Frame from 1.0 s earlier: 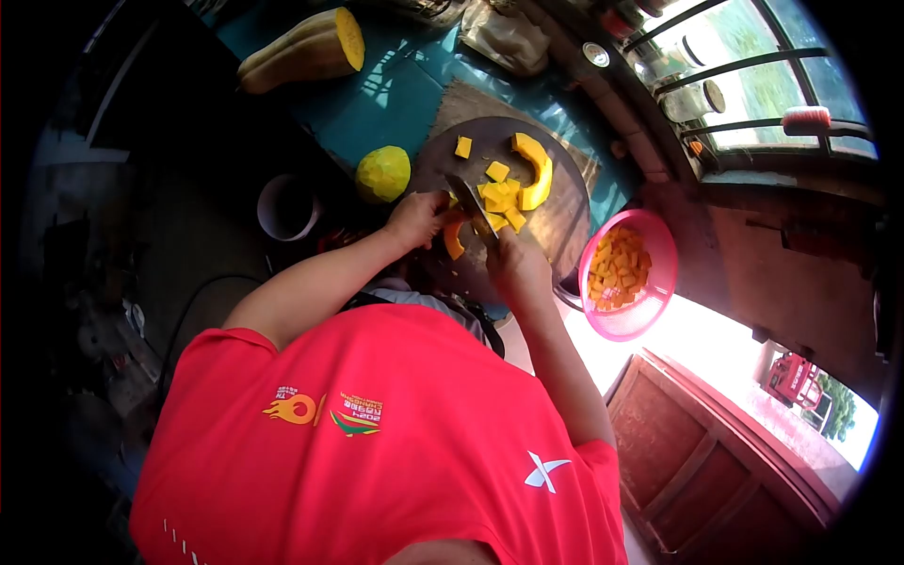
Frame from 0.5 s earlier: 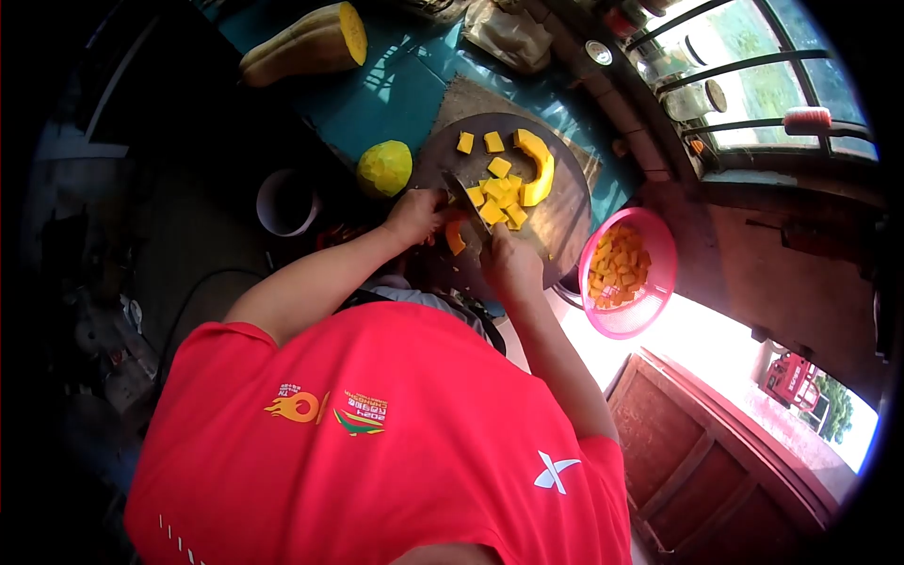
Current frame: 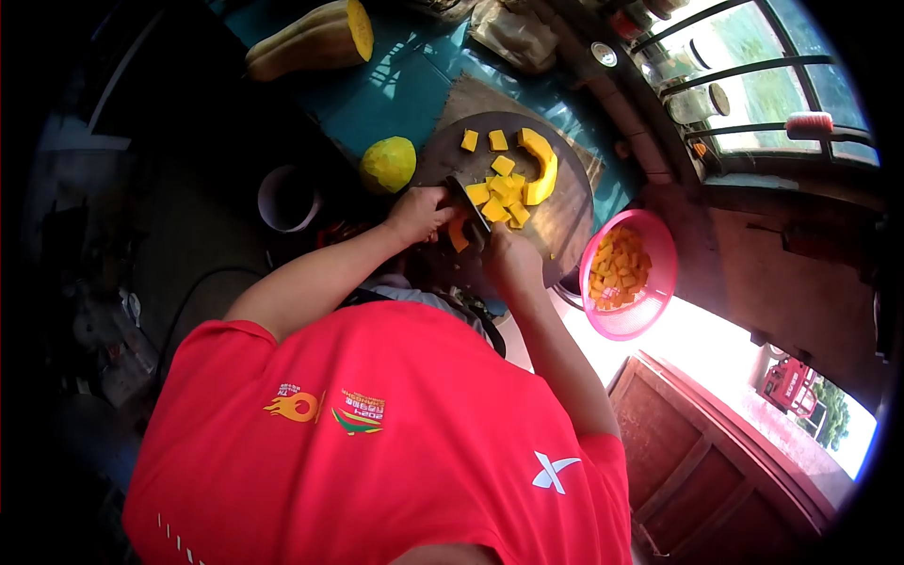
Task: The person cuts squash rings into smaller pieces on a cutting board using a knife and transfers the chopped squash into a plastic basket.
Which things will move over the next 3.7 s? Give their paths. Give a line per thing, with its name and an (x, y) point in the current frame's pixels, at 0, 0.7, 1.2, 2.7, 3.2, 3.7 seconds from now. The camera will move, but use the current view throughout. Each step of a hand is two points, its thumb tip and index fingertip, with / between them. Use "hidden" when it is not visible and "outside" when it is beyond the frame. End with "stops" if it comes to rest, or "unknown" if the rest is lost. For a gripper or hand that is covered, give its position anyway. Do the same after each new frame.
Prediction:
cleaver knife: (468, 209) (475, 205) (469, 206) (495, 244) (536, 275) (548, 283)
pile of chopped squash: (501, 196) (501, 196) (501, 196) (518, 200) (519, 212) (519, 212)
left hand: (461, 211)/(450, 217) (459, 212)/(449, 216) (458, 216)/(451, 221) (505, 225)/(500, 209) (490, 148)/(502, 136) (529, 178)/(542, 174)
right hand: (483, 243)/(496, 240) (489, 242)/(502, 239) (485, 244)/(497, 242) (504, 274)/(520, 266) (519, 308)/(520, 313) (528, 306)/(527, 312)

